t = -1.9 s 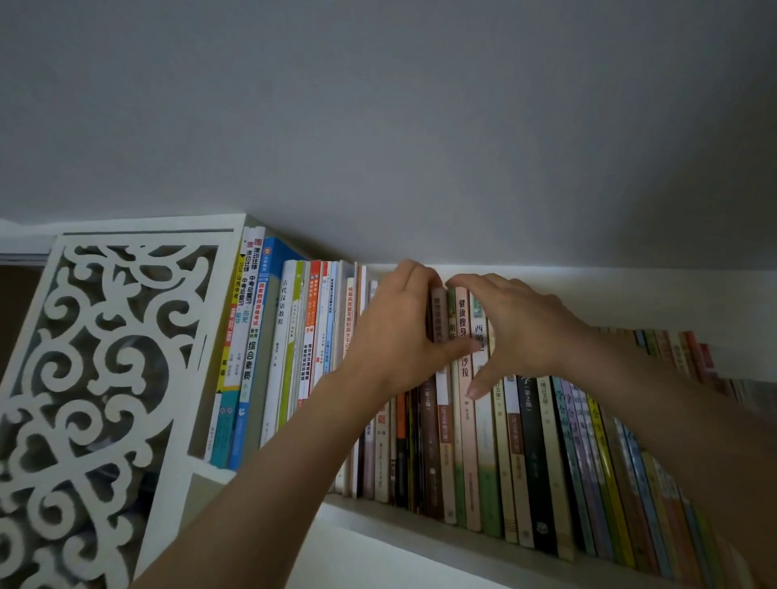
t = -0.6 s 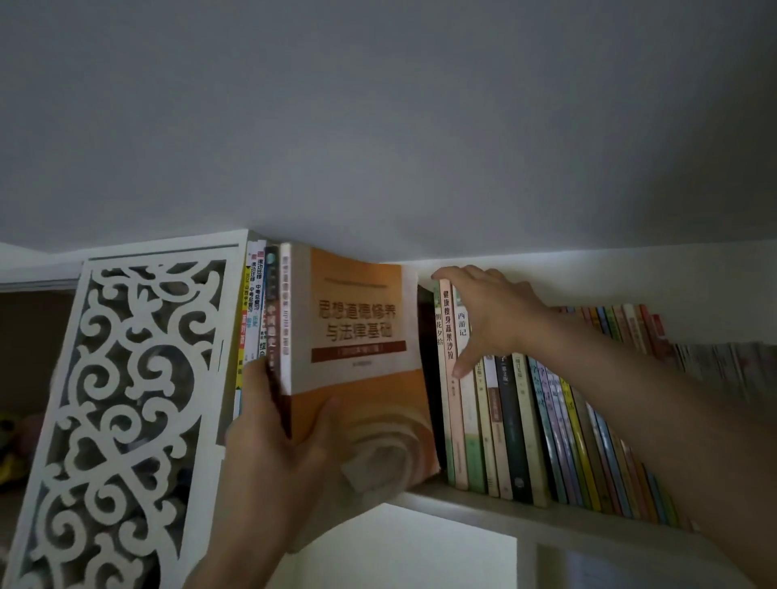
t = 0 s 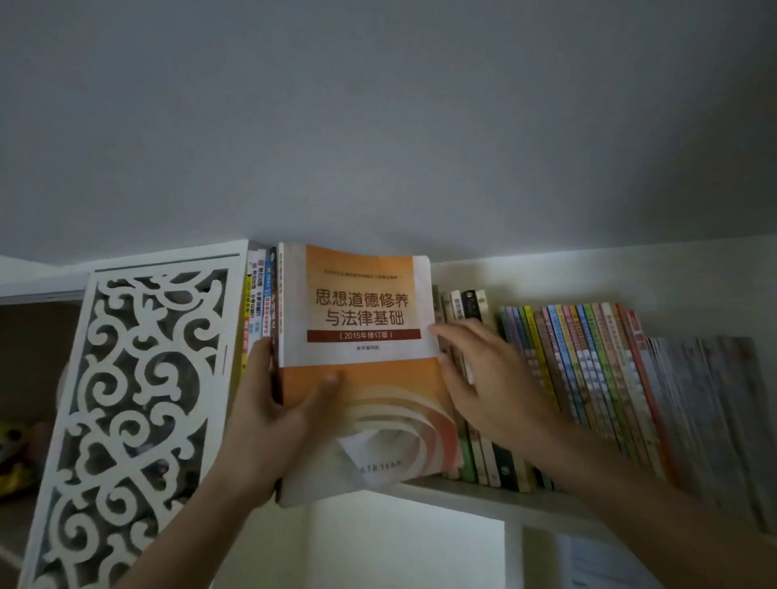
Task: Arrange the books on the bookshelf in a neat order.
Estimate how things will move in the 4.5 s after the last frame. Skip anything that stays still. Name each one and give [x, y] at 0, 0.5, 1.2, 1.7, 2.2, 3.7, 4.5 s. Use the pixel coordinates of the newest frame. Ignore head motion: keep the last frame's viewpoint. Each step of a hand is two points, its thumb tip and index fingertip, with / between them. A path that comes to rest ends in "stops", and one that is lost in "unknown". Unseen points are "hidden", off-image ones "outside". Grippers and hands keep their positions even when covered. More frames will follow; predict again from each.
orange-and-white textbook and dark brown book pair: [362, 370] [457, 370] [462, 387] [468, 405] [460, 408] [468, 384] [500, 376]
bunch of thin colorful books: [577, 383] [577, 383] [577, 383] [605, 406] [594, 398] [608, 406] [615, 401]
left hand: [340, 379]/[312, 334] [441, 369]/[407, 334] [455, 388]/[420, 344] [457, 407]/[419, 363] [441, 412]/[403, 365] [452, 388]/[412, 336] [488, 368]/[456, 334]
right hand: [435, 352]/[425, 321] [541, 342]/[532, 317] [499, 413]/[507, 338] [530, 339]/[526, 309] [504, 332]/[492, 309] [519, 340]/[502, 299] [527, 355]/[536, 298]

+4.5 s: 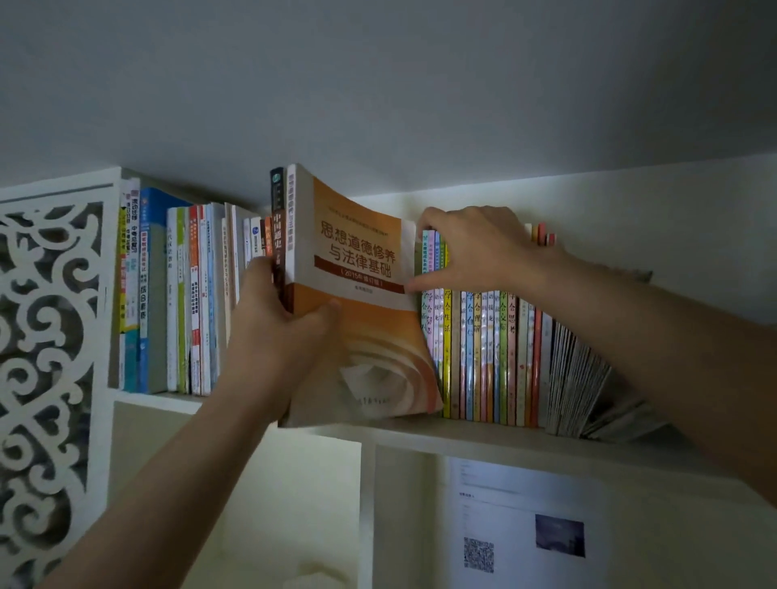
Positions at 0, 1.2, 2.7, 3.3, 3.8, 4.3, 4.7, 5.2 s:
orange-and-white textbook and dark brown book pair: [352, 304] [338, 322] [348, 299] [375, 276] [383, 283] [398, 283] [401, 293] [385, 291]
bunch of thin colorful books: [480, 328] [470, 323] [543, 332] [539, 338] [525, 344] [518, 354] stops
left hand: [338, 295]/[306, 260] [335, 319]/[293, 278] [337, 295]/[302, 255] [384, 281]/[350, 249] [396, 289]/[366, 247] [409, 290]/[360, 250] [382, 228]/[358, 184] [374, 234]/[359, 189]
right hand: [403, 286]/[422, 229] [420, 401]/[422, 290] [421, 386]/[423, 316] [418, 319]/[395, 274] [500, 252]/[520, 245] [371, 239]/[396, 194] [397, 231]/[411, 273] [380, 233]/[397, 274]

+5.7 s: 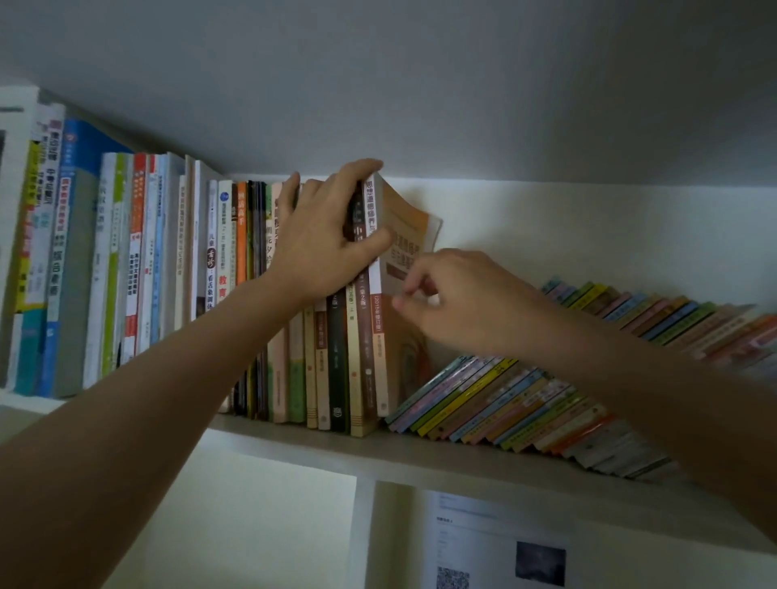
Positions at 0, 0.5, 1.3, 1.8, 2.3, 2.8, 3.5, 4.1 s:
orange-and-white textbook and dark brown book pair: [388, 294] [396, 297] [413, 317] [399, 319] [391, 317] [394, 317] [384, 322] [358, 316]
bunch of thin colorful books: [546, 370] [564, 360] [605, 370] [580, 371] [562, 373] [579, 370] [351, 391] [351, 391]
left hand: [384, 224]/[374, 161] [392, 233]/[379, 168] [407, 255]/[384, 200] [396, 217]/[385, 198] [399, 218]/[379, 203] [390, 210]/[380, 201] [380, 380]/[359, 236] [324, 384]/[276, 255]
right hand: [388, 302]/[395, 305] [397, 429]/[423, 390] [508, 446]/[472, 372] [395, 223]/[387, 266] [400, 265]/[387, 306] [422, 273]/[388, 317] [341, 310]/[378, 198] [334, 304]/[339, 193]

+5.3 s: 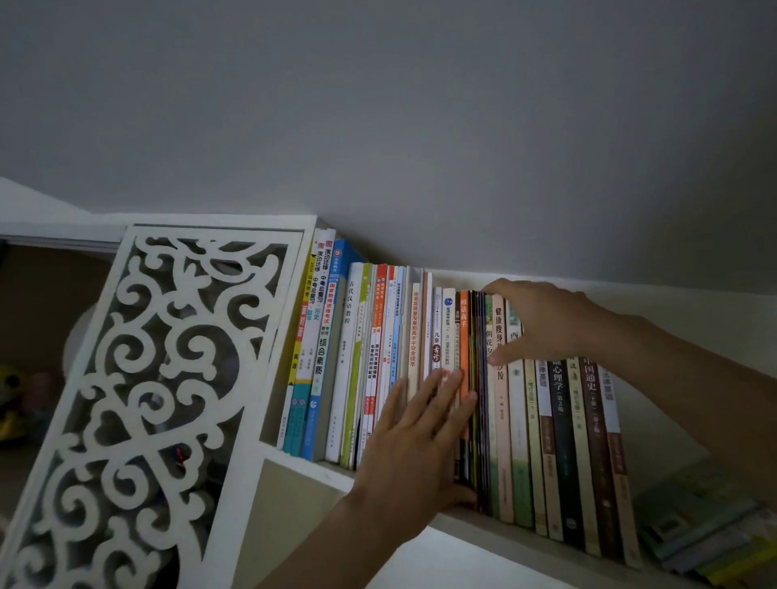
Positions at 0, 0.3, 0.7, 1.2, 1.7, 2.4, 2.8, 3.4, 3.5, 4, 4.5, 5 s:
cream paperback with red title: [413, 370] [413, 370] [413, 370] [408, 379] [401, 377] [369, 378] [349, 336] [378, 372] [377, 371] [372, 379] [391, 376] [460, 349]
left hand: [485, 483]/[475, 381] [430, 430]/[422, 374] [433, 311]/[423, 283] [426, 314]/[412, 272] [406, 372]/[403, 392] [352, 406]/[337, 378] [320, 368]/[315, 356] [347, 393]/[342, 358] [347, 386]/[339, 353] [336, 397]/[330, 374] [364, 397]/[346, 385] [434, 370]/[414, 324]
right hand: [481, 360]/[478, 292] [423, 331]/[426, 260] [426, 343]/[422, 267] [422, 350]/[425, 264] [421, 352]/[432, 267] [421, 353]/[440, 296] [419, 349]/[433, 287] [435, 331]/[430, 281] [436, 327]/[437, 285] [430, 313]/[431, 282] [426, 341]/[435, 282] [597, 362]/[610, 313]

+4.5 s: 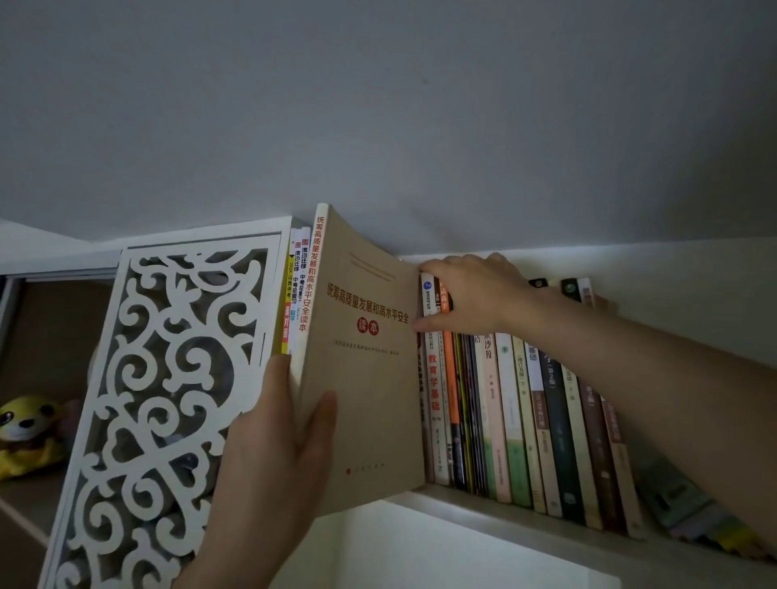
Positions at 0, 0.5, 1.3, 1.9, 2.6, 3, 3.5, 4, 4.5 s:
cream paperback with red title: [362, 367] [426, 331] [613, 321] [603, 339] [623, 400] [619, 397] [614, 407] stops
left hand: [334, 390]/[313, 380] [400, 356]/[377, 311] [562, 339]/[528, 302] [605, 368]/[577, 341] [625, 441]/[562, 357] [616, 460]/[573, 364] [516, 463]/[453, 352] [437, 422]/[397, 354] [413, 451]/[391, 359]
right hand: [408, 327]/[414, 267] [577, 329]/[595, 276] [718, 312]/[694, 313] [607, 405]/[590, 354] [625, 501]/[600, 352] [627, 509]/[589, 350] [529, 390]/[508, 243] [510, 380]/[501, 259] [375, 359]/[372, 253]

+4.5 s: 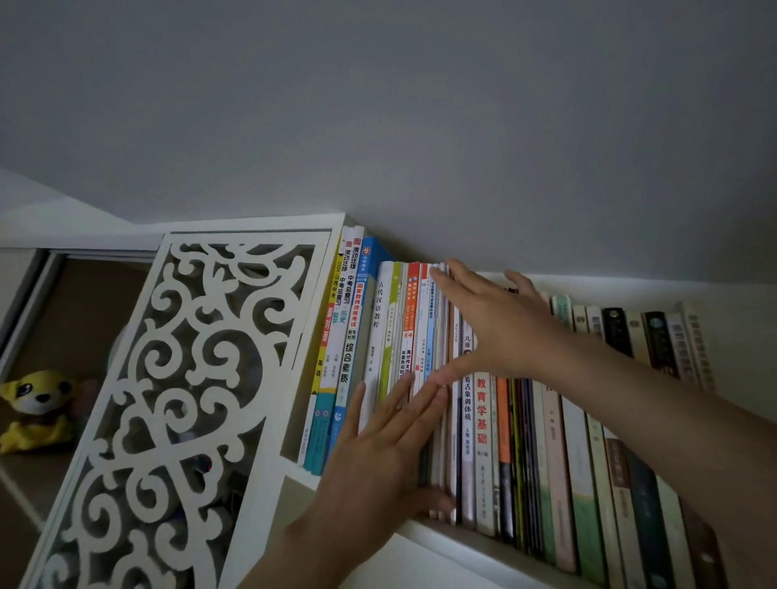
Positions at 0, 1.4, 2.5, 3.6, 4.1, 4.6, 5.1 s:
left hand: [464, 492]/[447, 379] [321, 459]/[321, 356] [329, 456]/[316, 366] [381, 454]/[327, 358] [377, 464]/[325, 362] [474, 462]/[428, 350] [543, 481]/[488, 351]
right hand: [426, 377]/[433, 259] [348, 309]/[352, 251] [340, 317]/[360, 247] [410, 350]/[412, 278] [401, 356]/[416, 267] [451, 373]/[468, 294] [529, 370]/[563, 312]

